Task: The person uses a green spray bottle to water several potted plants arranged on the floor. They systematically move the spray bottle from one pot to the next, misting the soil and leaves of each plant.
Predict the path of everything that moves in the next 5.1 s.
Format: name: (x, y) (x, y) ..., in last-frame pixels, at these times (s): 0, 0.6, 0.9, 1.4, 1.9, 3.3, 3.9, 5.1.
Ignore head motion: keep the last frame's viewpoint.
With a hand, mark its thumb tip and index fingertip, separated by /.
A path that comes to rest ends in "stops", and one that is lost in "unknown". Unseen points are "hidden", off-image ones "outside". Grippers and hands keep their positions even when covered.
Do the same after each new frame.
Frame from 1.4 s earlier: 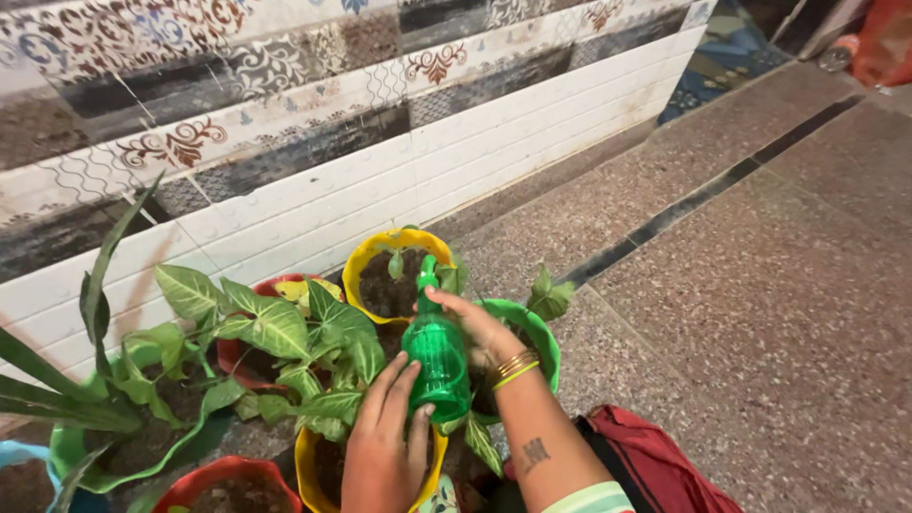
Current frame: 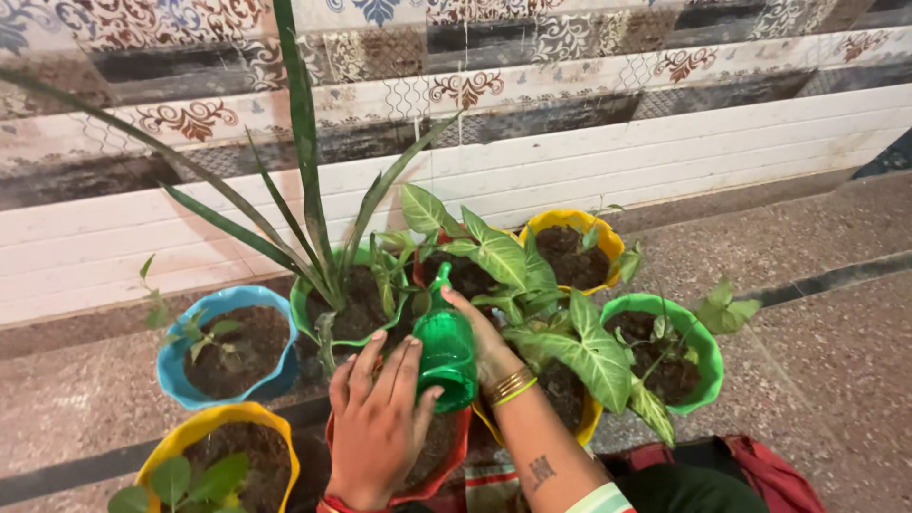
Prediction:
green spray bottle: (445, 351) (421, 351) (404, 437) outside (516, 477) (363, 317) (366, 343) (247, 417)
left hand: (433, 389)/(413, 342) (389, 408)/(391, 354) (359, 492)/(388, 421) outside outside (374, 351)/(322, 320) (373, 380)/(335, 345) (243, 459)/(185, 422)
right hand: (444, 283)/(428, 310) (441, 290)/(430, 302) (462, 374)/(446, 380) (583, 438)/(545, 437) (497, 414)/(462, 432) (373, 257)/(354, 288) (359, 289)/(354, 315) (259, 348)/(249, 372)

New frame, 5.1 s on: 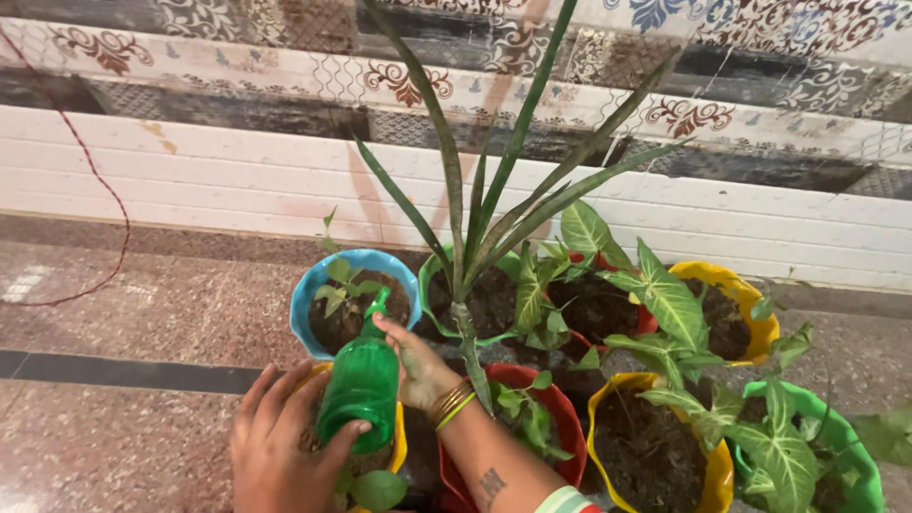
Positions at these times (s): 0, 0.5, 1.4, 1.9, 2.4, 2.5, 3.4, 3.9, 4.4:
green spray bottle: (362, 383) (415, 403) outside (475, 510) outside outside outside outside outside
left hand: (359, 426)/(322, 375) (430, 468)/(413, 395) outside outside/(461, 456) outside outside outside outside outside
right hand: (378, 317)/(363, 337) (423, 332)/(388, 361) (528, 488)/(473, 490) (531, 462)/(498, 459) outside/(625, 501) outside/(636, 492) outside/(654, 485) outside outside/(830, 504)

